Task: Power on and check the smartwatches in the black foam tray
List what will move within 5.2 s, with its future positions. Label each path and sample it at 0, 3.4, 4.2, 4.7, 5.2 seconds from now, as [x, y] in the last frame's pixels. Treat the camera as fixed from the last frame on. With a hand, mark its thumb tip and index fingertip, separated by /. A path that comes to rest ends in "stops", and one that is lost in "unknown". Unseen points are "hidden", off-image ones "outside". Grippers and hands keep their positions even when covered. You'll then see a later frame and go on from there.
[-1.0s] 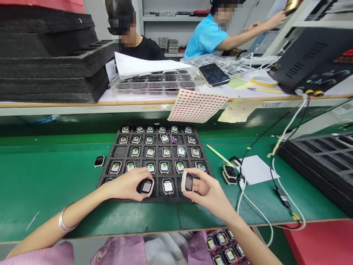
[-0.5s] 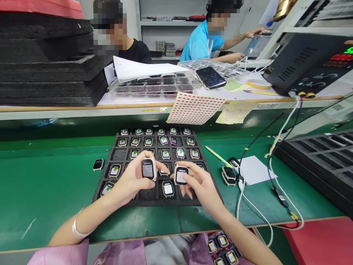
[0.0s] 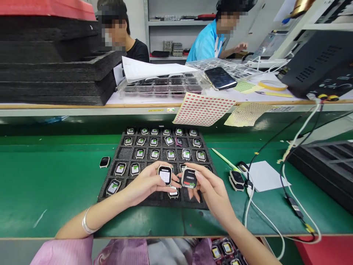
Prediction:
silver smartwatch: [165, 174] [120, 184] [163, 176] [162, 175] [160, 174]
left hand: [168, 182]/[172, 167] [147, 187]/[144, 155] [170, 175]/[171, 156] [173, 184]/[170, 155] [170, 173]/[169, 155]
right hand: [195, 172]/[186, 165] [192, 183]/[191, 159] [191, 183]/[189, 161] [196, 179]/[188, 164] [192, 185]/[185, 165]

